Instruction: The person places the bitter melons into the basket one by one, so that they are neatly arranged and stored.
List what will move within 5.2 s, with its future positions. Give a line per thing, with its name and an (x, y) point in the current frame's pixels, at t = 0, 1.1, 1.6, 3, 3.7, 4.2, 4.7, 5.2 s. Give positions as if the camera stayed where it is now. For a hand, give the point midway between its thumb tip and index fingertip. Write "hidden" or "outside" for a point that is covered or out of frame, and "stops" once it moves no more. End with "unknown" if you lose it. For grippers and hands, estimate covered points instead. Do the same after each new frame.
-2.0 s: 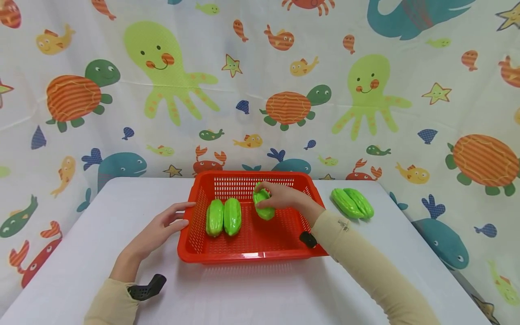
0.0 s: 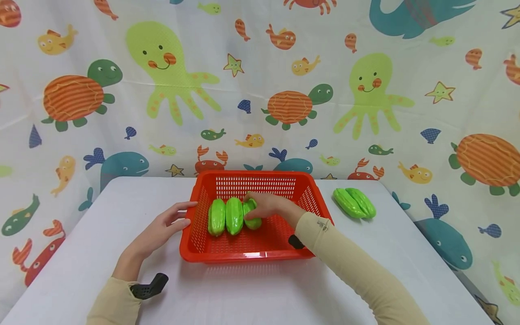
right hand: (239, 211) (241, 212) (242, 210) (298, 168) (323, 173) (342, 183) (346, 190) (343, 195)

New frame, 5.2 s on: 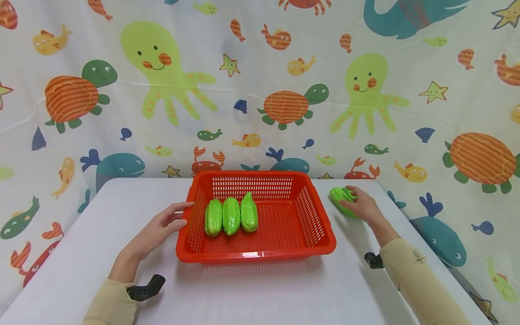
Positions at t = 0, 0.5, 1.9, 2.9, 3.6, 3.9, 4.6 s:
green bitter melon: (344, 202) (342, 203) (341, 204) (336, 186) (326, 178) (320, 175) (306, 169)
right hand: (339, 195) (336, 199) (331, 200) (327, 180) (316, 174) (309, 171) (298, 164)

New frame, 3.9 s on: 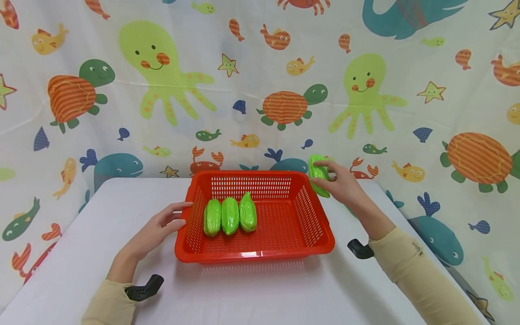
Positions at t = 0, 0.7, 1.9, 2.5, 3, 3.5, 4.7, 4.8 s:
green bitter melon: (319, 176) (306, 169) (279, 184) (274, 197) (267, 206) (265, 210) stops
right hand: (309, 171) (297, 164) (268, 181) (262, 198) (255, 208) (255, 211) (254, 207) (254, 207)

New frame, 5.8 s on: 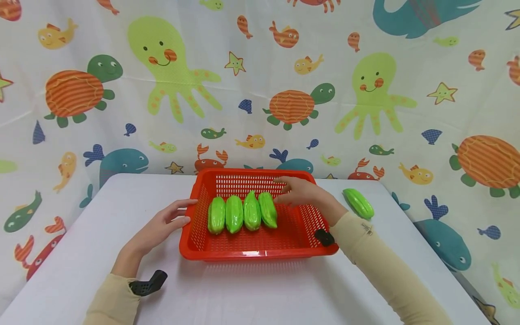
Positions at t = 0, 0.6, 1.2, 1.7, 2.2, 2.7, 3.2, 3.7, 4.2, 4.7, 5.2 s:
right hand: (269, 192) (296, 178) (314, 179) (330, 184) (351, 191) (353, 197) (350, 201) (351, 204) stops

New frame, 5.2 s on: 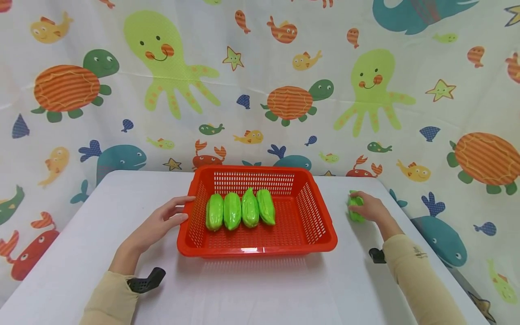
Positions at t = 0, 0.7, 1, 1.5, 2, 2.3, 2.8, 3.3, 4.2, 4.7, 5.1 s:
green bitter melon: (356, 207) (342, 189) (332, 182) (320, 176) (306, 173) (299, 175) (288, 183) (286, 198) (282, 208) stops
right hand: (347, 203) (334, 184) (325, 177) (311, 172) (296, 169) (288, 172) (277, 178) (273, 194) (270, 207) stops

